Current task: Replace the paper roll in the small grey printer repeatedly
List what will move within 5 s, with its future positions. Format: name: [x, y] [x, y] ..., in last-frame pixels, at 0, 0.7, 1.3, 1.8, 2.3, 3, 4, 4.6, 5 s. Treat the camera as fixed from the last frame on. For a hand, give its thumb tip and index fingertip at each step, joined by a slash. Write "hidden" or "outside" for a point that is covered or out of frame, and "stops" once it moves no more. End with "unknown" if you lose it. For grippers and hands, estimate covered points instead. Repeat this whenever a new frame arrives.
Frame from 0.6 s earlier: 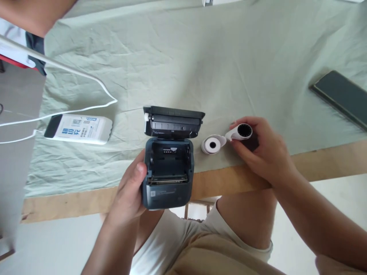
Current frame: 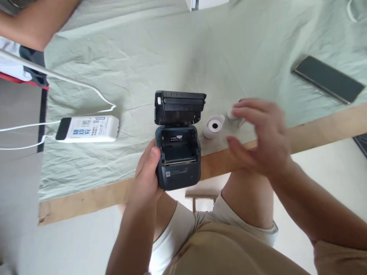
small grey printer: [178, 147] [180, 150] [176, 151] [177, 150] [178, 158] [179, 158] [176, 160] [175, 149] [178, 154]
paper roll with narrow core: [213, 127] [224, 125] [179, 155] [179, 156] hidden hidden hidden [175, 153] [179, 154]
left hand: [153, 139]/[172, 139] [162, 142]/[172, 141] [163, 150]/[173, 140] [182, 162]/[166, 133] [173, 163]/[166, 135] [151, 147]/[170, 139] [153, 145]/[165, 154] [147, 143]/[166, 139] [160, 148]/[175, 145]
right hand: [229, 131]/[220, 109] [212, 135]/[219, 112] [190, 152]/[183, 164] [201, 146]/[203, 117] [186, 152]/[180, 128] [195, 143]/[189, 127] [188, 168]/[185, 133] [189, 131]/[198, 136] [186, 156]/[178, 146]

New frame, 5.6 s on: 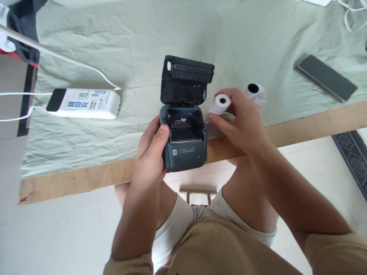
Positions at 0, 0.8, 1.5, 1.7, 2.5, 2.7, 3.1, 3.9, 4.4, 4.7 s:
paper roll with wide black core: [253, 92] [266, 83] [184, 131] [187, 132] [185, 133] hidden hidden hidden hidden [187, 146]
left hand: [165, 116]/[176, 123] [165, 118]/[177, 119] [167, 126]/[177, 121] [171, 133]/[168, 109] [186, 137]/[169, 110] [185, 138]/[169, 112] [173, 122]/[178, 120] [151, 116]/[171, 119] [157, 118]/[172, 122] [160, 119]/[172, 128]
right hand: [207, 118]/[209, 104] [242, 99]/[265, 71] [190, 137]/[186, 143] [198, 141]/[195, 145] [213, 118]/[220, 88] [208, 132]/[213, 121] [196, 133]/[213, 129] [200, 135]/[211, 136] [190, 149]/[215, 136] [199, 137]/[225, 132]

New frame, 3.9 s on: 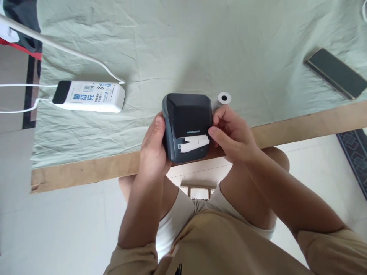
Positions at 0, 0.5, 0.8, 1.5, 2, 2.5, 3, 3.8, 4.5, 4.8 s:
small grey printer: [187, 128] [188, 127] [190, 128] [188, 124] [186, 119] stops
paper roll with wide black core: hidden hidden [193, 140] [190, 121] [295, 69] [249, 95] [256, 92] stops
paper roll with narrow core: [222, 101] [222, 101] [222, 101] [222, 101] [222, 101] [222, 101] [219, 103] [192, 113] [188, 121] [189, 124]
left hand: [157, 110]/[177, 113] [163, 111]/[178, 115] [166, 112]/[178, 122] [164, 110]/[177, 117] [164, 107]/[181, 117] [164, 106]/[179, 121] [159, 104]/[181, 120] [179, 117]/[181, 116] [176, 119]/[179, 113] [193, 134]/[177, 109]
right hand: [206, 129]/[217, 131] [196, 143]/[221, 131] [206, 131]/[231, 126] [198, 122]/[181, 106] [276, 73]/[272, 67] [237, 105]/[248, 83] [212, 110]/[206, 91] [205, 117]/[190, 114] [199, 124]/[193, 132] [205, 128]/[205, 113]

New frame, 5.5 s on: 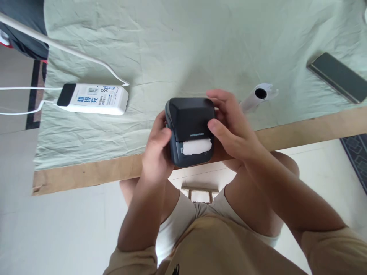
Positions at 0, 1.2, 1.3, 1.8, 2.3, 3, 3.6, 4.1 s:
small grey printer: [190, 131] [188, 130] [189, 130] [191, 123] [189, 121] [190, 122] stops
paper roll with wide black core: [256, 98] [256, 98] [256, 98] [256, 98] [256, 98] [256, 98] [270, 92] hidden
paper roll with narrow core: hidden hidden hidden [193, 127] [198, 126] [289, 87] [289, 88] [288, 90]
left hand: [177, 124]/[181, 114] [157, 112]/[178, 117] [158, 113]/[178, 119] [162, 114]/[179, 114] [155, 110]/[182, 116] [152, 108]/[179, 111] [154, 108]/[180, 112] [155, 110]/[181, 111]
right hand: [208, 124]/[204, 99] [205, 136]/[208, 109] [204, 134]/[206, 109] [222, 92]/[223, 93] [206, 132]/[192, 115] [278, 96]/[294, 69] [248, 106]/[254, 80] [230, 97]/[242, 73]

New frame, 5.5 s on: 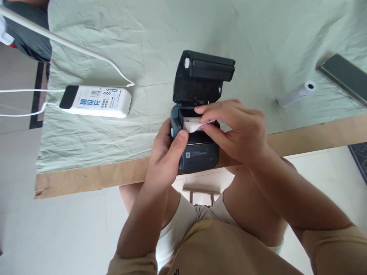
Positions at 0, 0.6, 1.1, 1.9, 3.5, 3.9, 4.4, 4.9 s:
paper roll with wide black core: [196, 125] [196, 130] hidden hidden hidden [245, 98] stops
paper roll with narrow core: [296, 94] [296, 94] [296, 94] [296, 94] [296, 94] [296, 94] [282, 95] [290, 99]
left hand: [183, 124]/[191, 118] [198, 138]/[189, 120] [202, 139]/[189, 119] [165, 119]/[181, 123] [164, 119]/[183, 119] [164, 120]/[184, 120] [166, 119]/[183, 120] [185, 123]/[193, 122]
right hand: [201, 119]/[200, 128] [205, 154]/[207, 149] [224, 126]/[214, 100] unknown

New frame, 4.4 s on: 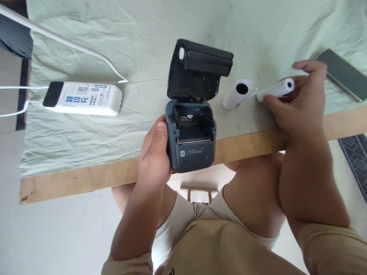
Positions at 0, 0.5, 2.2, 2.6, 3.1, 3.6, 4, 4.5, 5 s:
small grey printer: [192, 125] [192, 126] [189, 133] [187, 130] [189, 133] [190, 123] stops
paper roll with narrow core: [277, 90] [277, 89] hidden hidden hidden [192, 126] [204, 123] [265, 87] [273, 84]
left hand: [158, 116]/[177, 117] [178, 119]/[187, 118] [186, 132]/[177, 113] [171, 118]/[180, 106] [165, 114]/[177, 128] [164, 114]/[177, 119] [157, 112]/[181, 121] [153, 112]/[178, 118] [155, 111]/[178, 115]
right hand: [263, 103]/[283, 71] [254, 105]/[277, 86] [199, 131]/[201, 94] [198, 133]/[195, 91] [203, 145]/[205, 101] [211, 103]/[211, 108] [206, 130]/[199, 107] [249, 98]/[264, 77] [224, 107]/[217, 83]

